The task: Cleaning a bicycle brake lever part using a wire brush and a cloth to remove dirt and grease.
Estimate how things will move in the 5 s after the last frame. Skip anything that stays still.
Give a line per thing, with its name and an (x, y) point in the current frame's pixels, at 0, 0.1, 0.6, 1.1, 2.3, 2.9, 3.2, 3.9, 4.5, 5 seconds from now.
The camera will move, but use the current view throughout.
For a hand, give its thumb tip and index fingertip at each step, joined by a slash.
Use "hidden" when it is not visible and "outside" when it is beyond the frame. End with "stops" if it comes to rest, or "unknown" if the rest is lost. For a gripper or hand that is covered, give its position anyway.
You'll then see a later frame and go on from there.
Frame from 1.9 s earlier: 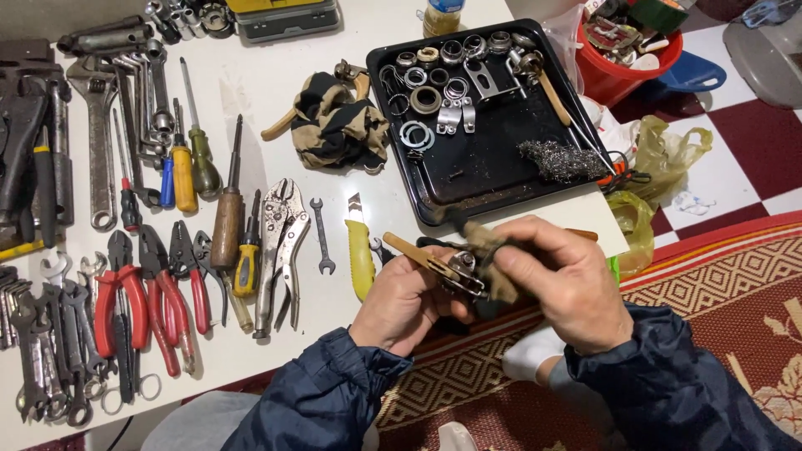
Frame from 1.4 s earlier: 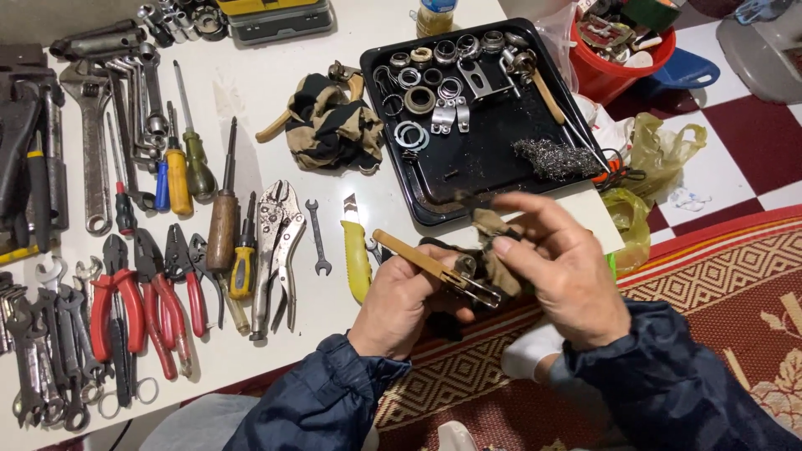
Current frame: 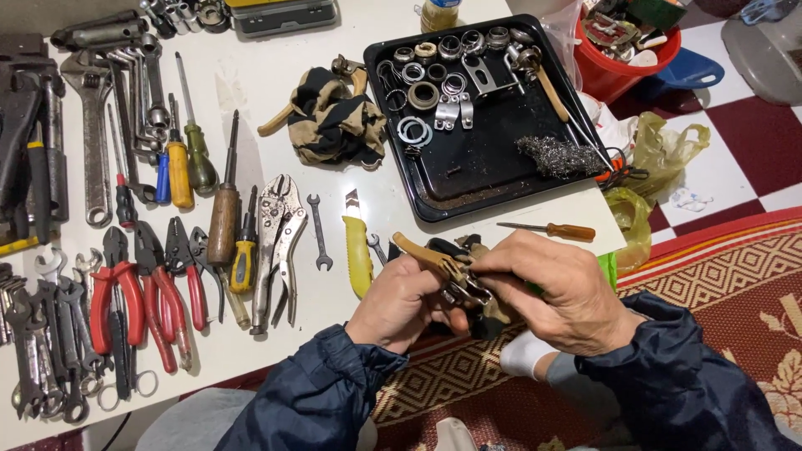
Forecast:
brake lever with tan handle: (442, 264) (443, 266) (446, 272) (447, 274) (449, 280) (451, 279) (454, 281) (456, 285) (454, 277) (444, 265)
black and tan striped cloth: (482, 294) (483, 296) (490, 301) (491, 303) (498, 274) (490, 314) (494, 316) (496, 316) (511, 281) (490, 287)
left hand: (450, 283)/(454, 291) (453, 282)/(453, 295) (459, 283)/(460, 295) (462, 281)/(451, 296) (464, 276)/(479, 279) (457, 264)/(468, 258) (460, 267)/(470, 259) (464, 270)/(473, 258) (457, 266)/(471, 262) (446, 264)/(463, 266)
right hand: (486, 270)/(471, 270) (486, 277)/(472, 273) (481, 285)/(471, 281) (483, 286)/(477, 281) (515, 256)/(502, 248) (494, 269)/(484, 282) (493, 273)/(485, 277) (496, 275)/(490, 277) (526, 251)/(514, 232) (502, 289)/(495, 268)

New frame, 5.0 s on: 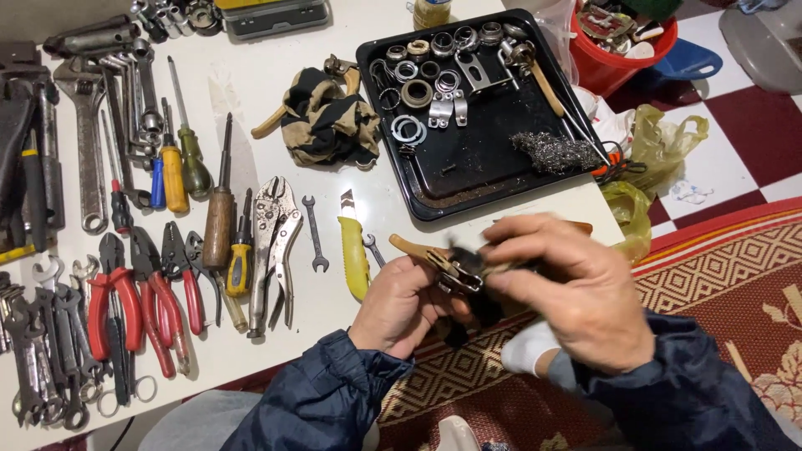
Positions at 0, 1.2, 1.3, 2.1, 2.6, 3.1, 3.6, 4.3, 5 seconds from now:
brake lever with tan handle: (441, 263) (447, 272) (449, 275) (454, 291) (458, 288) (453, 285) (459, 291) (454, 296) (454, 296)
black and tan striped cloth: (486, 286) (492, 287) (493, 287) (499, 283) (498, 280) (506, 289) (505, 302) (507, 308) (510, 308)
left hand: (443, 263)/(460, 264) (455, 268)/(465, 266) (457, 270)/(467, 272) (453, 277)/(465, 264) (457, 276)/(468, 267) (456, 271)/(467, 259) (458, 272)/(467, 256) (462, 272)/(474, 250) (466, 272)/(479, 259)
right hand: (499, 287)/(491, 266) (493, 281)/(478, 266) (491, 273)/(481, 265) (486, 280)/(483, 271) (488, 281)/(479, 257) (510, 255)/(500, 258) (488, 273)/(484, 279) (488, 278)/(481, 268) (493, 279)/(486, 270)

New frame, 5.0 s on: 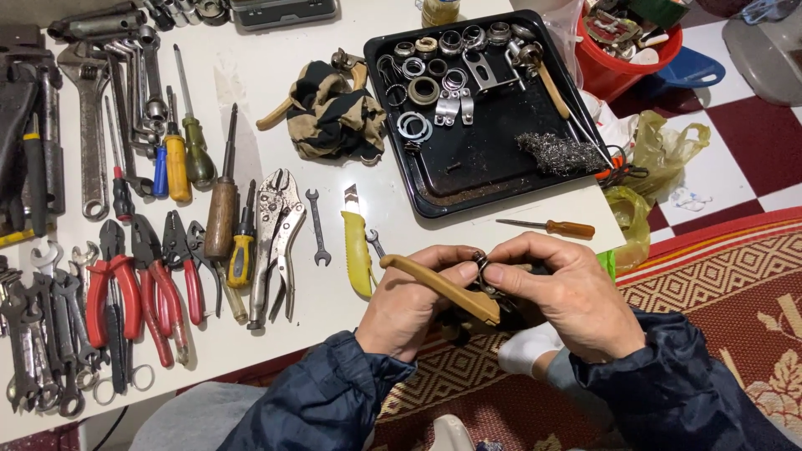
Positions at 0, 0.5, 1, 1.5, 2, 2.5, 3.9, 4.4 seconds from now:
brake lever with tan handle: (456, 293) (453, 294) (443, 285) (438, 296) (439, 320) (439, 339) (446, 331) (445, 332)
black and tan striped cloth: (511, 307) (509, 298) (509, 283) (511, 286) (515, 293) (509, 283) (524, 263) (496, 274)
left hand: (469, 269)/(482, 257) (468, 269)/(484, 259) (446, 247)/(472, 262) (340, 249)/(460, 223) (455, 298)/(470, 222) (464, 324)/(502, 270) (464, 308)/(489, 265) (473, 305)/(489, 277)
right hand: (495, 278)/(488, 268) (495, 284)/(490, 266) (488, 289)/(487, 278) (492, 278)/(499, 266) (538, 249)/(532, 234) (504, 270)/(489, 248) (540, 237)/(526, 218) (511, 263)/(498, 246)

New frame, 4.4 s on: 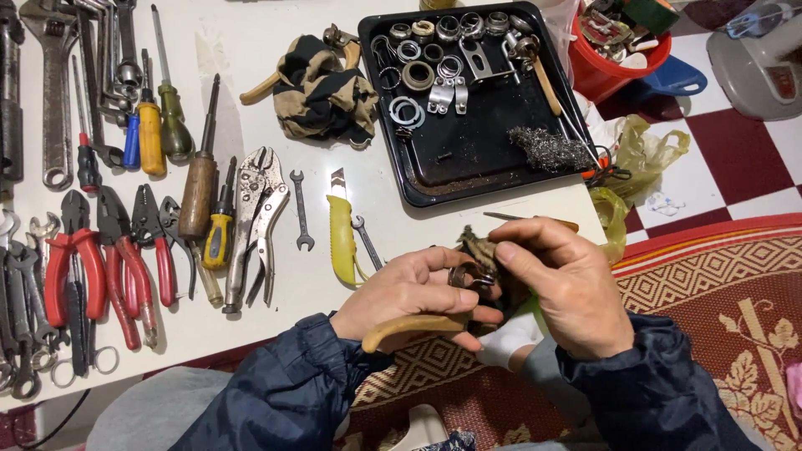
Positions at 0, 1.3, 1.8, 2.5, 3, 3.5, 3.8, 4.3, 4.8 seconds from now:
brake lever with tan handle: (437, 322) (420, 297) (371, 245) (404, 266) (413, 278) (410, 280) (409, 276) (412, 281) (427, 286)
black and tan striped cloth: (494, 266) (543, 244) (509, 227) (480, 211) (450, 216) (452, 226) stops
steel wool scrubber: (551, 148) (551, 148) (551, 148) (551, 148) (551, 148) (551, 148) (551, 148) (544, 139) (479, 177)
left hand: (468, 296)/(483, 269) (442, 267)/(468, 233) (389, 200)/(400, 167) (429, 229)/(439, 205) (445, 241)/(446, 218) (442, 249)/(441, 226) (439, 245)/(441, 222) (437, 250)/(441, 229) (442, 252)/(437, 231)
right hand: (507, 255)/(494, 238) (561, 245)/(562, 207) unknown

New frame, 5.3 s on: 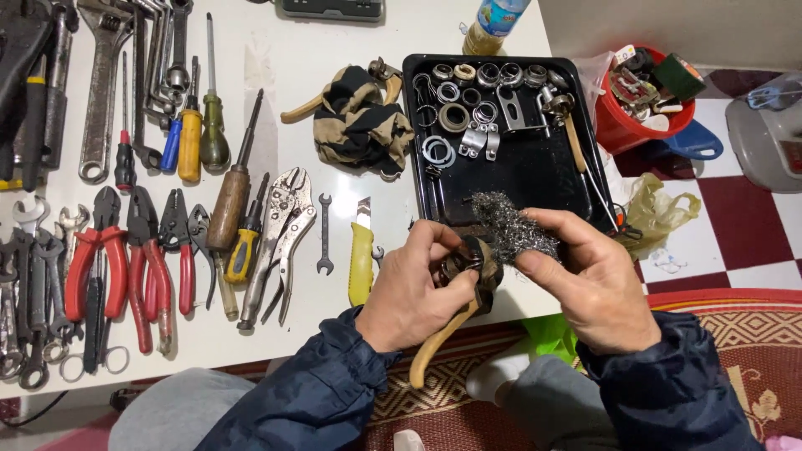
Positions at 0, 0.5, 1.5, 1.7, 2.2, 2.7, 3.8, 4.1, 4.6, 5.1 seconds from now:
steel wool scrubber: (511, 229) hidden (566, 160) (533, 204) (512, 191) hidden (490, 174) (499, 197) (503, 194) (499, 185)
left hand: (465, 278)/(452, 247) (479, 268)/(467, 235) (473, 268)/(463, 234) (473, 267)/(461, 233) (477, 272)/(464, 238) (474, 268)/(460, 237) (476, 269)/(468, 243) (479, 272)/(461, 241) (481, 280)/(470, 248) (483, 277)/(468, 245)
right hand: (525, 265)/(517, 219) (543, 249)/(544, 215) (518, 229)/(528, 213) (504, 251)/(515, 233) (506, 239)/(518, 225) (528, 236)/(519, 211) (526, 242)/(519, 203) (521, 262)/(518, 227) (516, 255)/(514, 222) (523, 245)/(519, 224)

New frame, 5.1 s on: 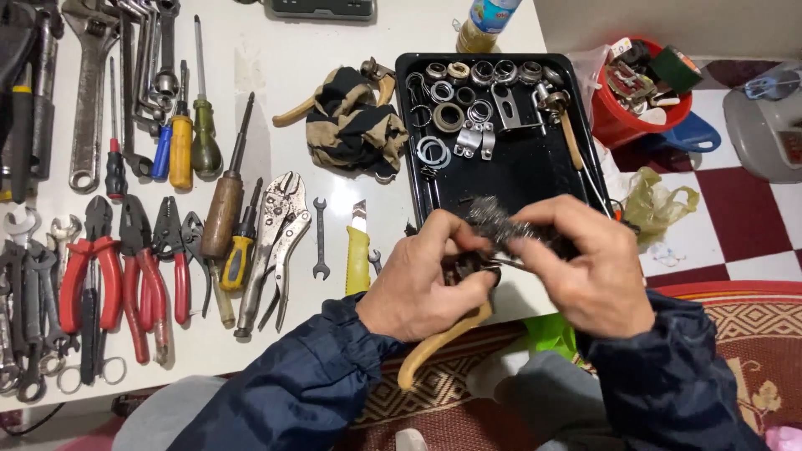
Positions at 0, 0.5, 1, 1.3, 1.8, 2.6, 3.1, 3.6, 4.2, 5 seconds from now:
brake lever with tan handle: (462, 323) (462, 322) (452, 327) (453, 335) (455, 340) (454, 334) (453, 337) (457, 341) stops
steel wool scrubber: (508, 227) (534, 214) (513, 222) (499, 227) (517, 216) (528, 207) (506, 245) (497, 250) (512, 248) (521, 226)
right hand: (524, 245)/(521, 223) (534, 240)/(536, 207) (526, 252)/(522, 194) (496, 249)/(499, 217) (509, 229)/(521, 210) (522, 226)/(531, 183) (496, 280)/(496, 255) (500, 260)/(488, 255) (516, 260)/(499, 230) (514, 244)/(520, 218)

